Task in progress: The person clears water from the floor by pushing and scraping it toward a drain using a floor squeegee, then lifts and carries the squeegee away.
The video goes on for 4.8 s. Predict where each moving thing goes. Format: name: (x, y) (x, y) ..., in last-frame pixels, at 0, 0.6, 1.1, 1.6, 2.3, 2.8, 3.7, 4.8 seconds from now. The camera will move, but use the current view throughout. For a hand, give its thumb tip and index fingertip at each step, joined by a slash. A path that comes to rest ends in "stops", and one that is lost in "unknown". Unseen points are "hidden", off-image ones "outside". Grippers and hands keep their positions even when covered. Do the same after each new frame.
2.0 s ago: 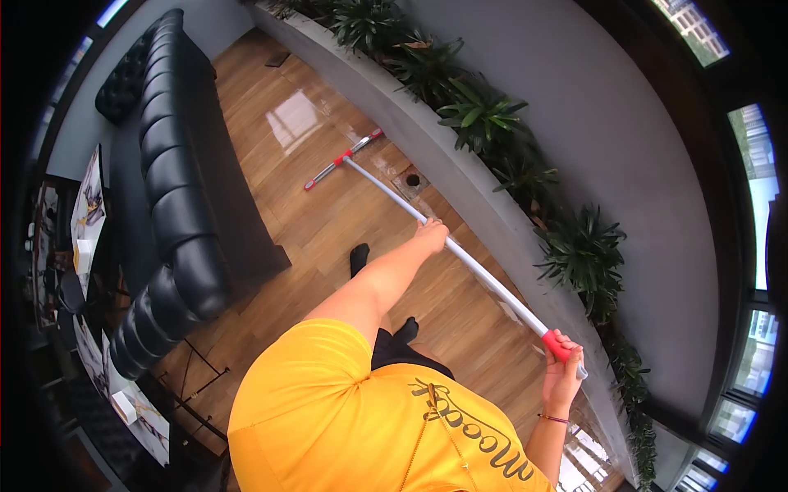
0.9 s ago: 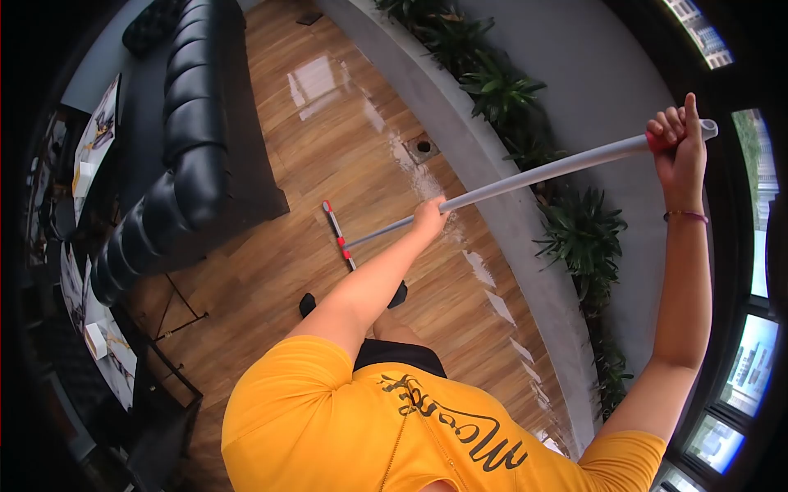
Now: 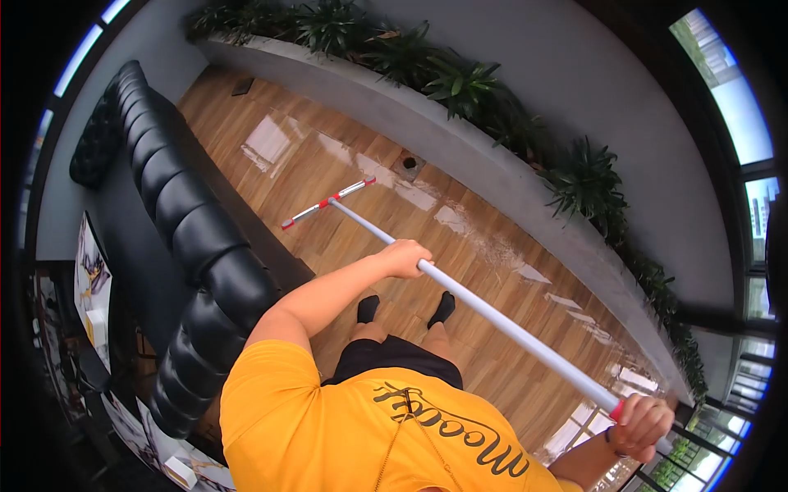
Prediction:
gray and red long-handled floor squeegee: (422, 264) (437, 331) (472, 483) (517, 415) (586, 453) (639, 401) (642, 365) (598, 338)
left hand: (432, 265)/(419, 266) (439, 311)/(428, 309) (465, 466)/(465, 462) (502, 391)/(499, 388) (564, 452)/(564, 449) (623, 402)/(623, 401) (616, 356)/(615, 355) (560, 323)/(559, 321)
right hand: (645, 451)/(640, 447) outside outside outside outside (675, 469)/(668, 472) (688, 415)/(682, 417) (660, 406)/(652, 410)

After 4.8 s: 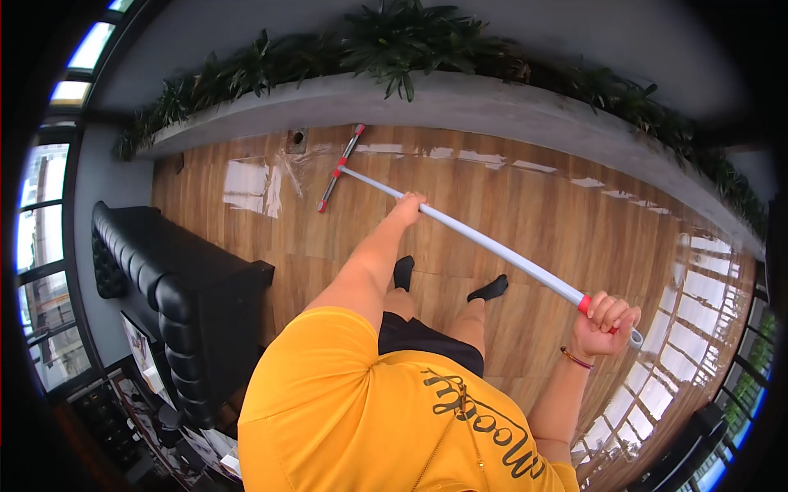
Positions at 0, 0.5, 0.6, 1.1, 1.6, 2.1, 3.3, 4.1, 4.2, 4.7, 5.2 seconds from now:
gray and red long-handled floor squeegee: (424, 208) (299, 192) (270, 192) (194, 249) (183, 127) (130, 143) (142, 161) (198, 135) (204, 131) (230, 104) (198, 148)
left hand: (426, 209)/(423, 208) (332, 192)/(334, 188) (318, 187)/(318, 185) (264, 229)/(261, 229) (232, 124)/(234, 126) (168, 134)/(170, 135) (166, 155)/(164, 160) (223, 139)/(227, 136) (230, 136)/(235, 132) (269, 107)/(271, 104) (238, 134)/(236, 137)
right hand: (635, 317)/(619, 327) (417, 259)/(420, 273) (323, 248)/(351, 261) unknown

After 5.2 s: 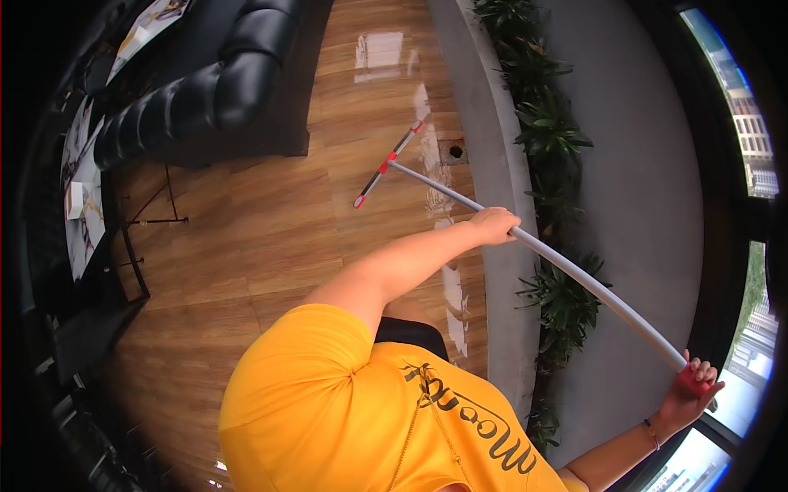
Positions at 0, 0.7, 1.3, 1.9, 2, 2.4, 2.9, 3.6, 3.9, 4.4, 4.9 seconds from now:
gray and red long-handled floor squeegee: (515, 230) (419, 228) (566, 164) (291, 182) (280, 178) (398, 173) (459, 91) (528, 42) (482, 40) (448, 87) (453, 83)
left hand: (510, 236)/(506, 231) (409, 224)/(407, 224) (556, 159)/(553, 162) (305, 200)/(302, 203) (297, 197)/(293, 202) (408, 200)/(409, 200) (465, 127)/(466, 128) (523, 70)/(524, 72) (477, 50)/(477, 52) (440, 87)/(439, 90) (448, 90)/(448, 91)
right hand: (719, 381)/(704, 379) (599, 161)/(594, 175) unknown

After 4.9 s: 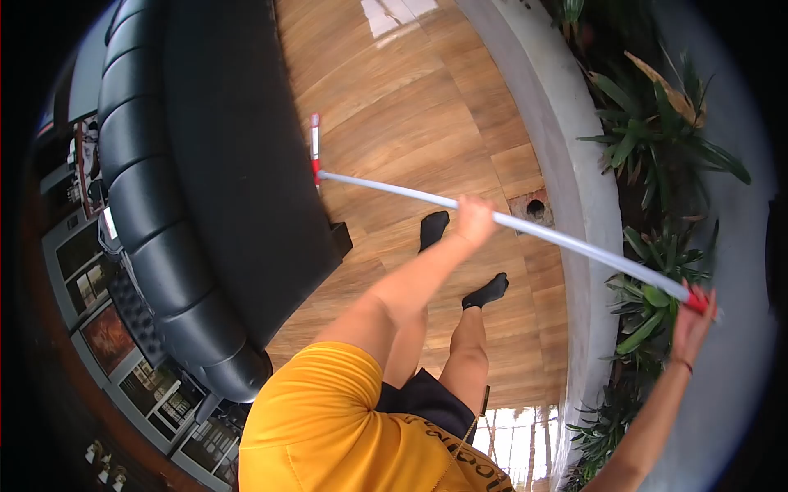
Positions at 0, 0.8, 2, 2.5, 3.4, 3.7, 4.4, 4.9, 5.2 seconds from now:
gray and red long-handled floor squeegee: (496, 216) (372, 123) (498, 365) (518, 491) outside outside outside outside outside
left hand: (493, 210)/(494, 211) (407, 122)/(410, 122) (493, 323)/(498, 312) (535, 455)/(528, 447) (557, 475)/(551, 467) outside/(557, 488) (479, 462)/(484, 457) outside outside
right hand: (714, 296)/(708, 301) (633, 434)/(623, 424) outside outside unknown

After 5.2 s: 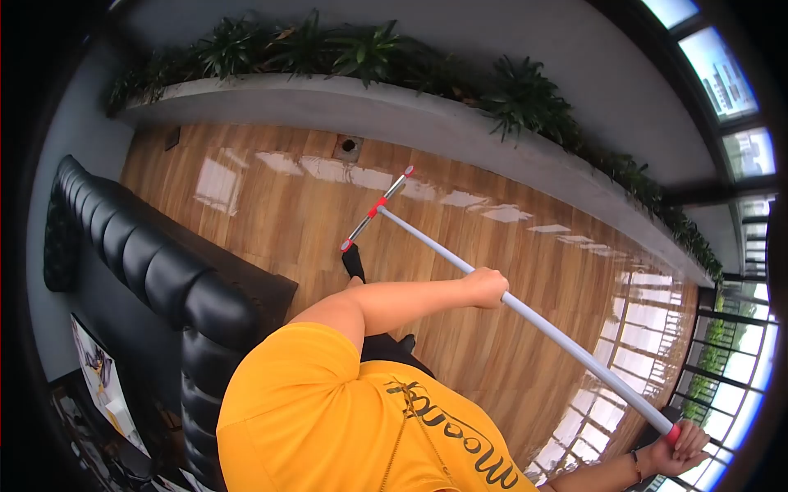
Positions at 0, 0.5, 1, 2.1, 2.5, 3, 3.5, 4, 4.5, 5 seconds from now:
gray and red long-handled floor squeegee: (506, 298) (507, 435) (453, 332) (453, 417) (499, 420) (538, 371) (584, 401) (599, 415) (609, 451) (604, 469)
left hand: (497, 299)/(498, 298) (484, 419)/(485, 417) (429, 310)/(433, 307) (436, 397)/(441, 392) (472, 398)/(474, 394) (483, 321)/(483, 317) (546, 358)/(542, 351) (582, 382)/(581, 376) (596, 423)/(596, 418) (596, 451)/(596, 448)
right hand: (707, 450)/(691, 456) outside outside outside outside (581, 468)/(574, 470) (616, 459)/(609, 460) (576, 491)/(572, 491) outside outside

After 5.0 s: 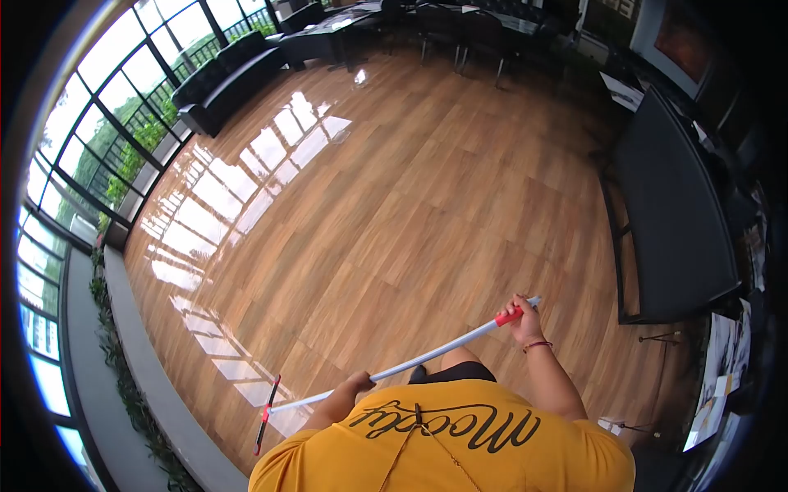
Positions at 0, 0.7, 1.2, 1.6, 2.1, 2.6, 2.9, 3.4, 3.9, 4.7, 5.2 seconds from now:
gray and red long-handled floor squeegee: (376, 378) (397, 150) (440, 90) (464, 68) (499, 39) (485, 15) (498, 2) (518, 3) (518, 13) (521, 24) (527, 21)
left hand: (376, 385)/(371, 386) (369, 226)/(364, 230) (403, 155)/(398, 159) (435, 121)/(430, 122) (465, 92)/(460, 94) (476, 37)/(472, 38) (491, 14)/(489, 18) (511, 13)/(508, 17) (513, 25)/(510, 27) (511, 36)/(509, 32) (554, 50)/(553, 51)
right hand: (515, 298)/(517, 305) (491, 145)/(493, 150) (503, 96)/(504, 99) (536, 104)/(535, 105) (547, 57)/(547, 59) (536, 68)/(535, 72) (540, 109)/(541, 111) (570, 77)/(570, 79) (563, 74)/(563, 76) (573, 76)/(572, 77) (589, 64)/(588, 65)

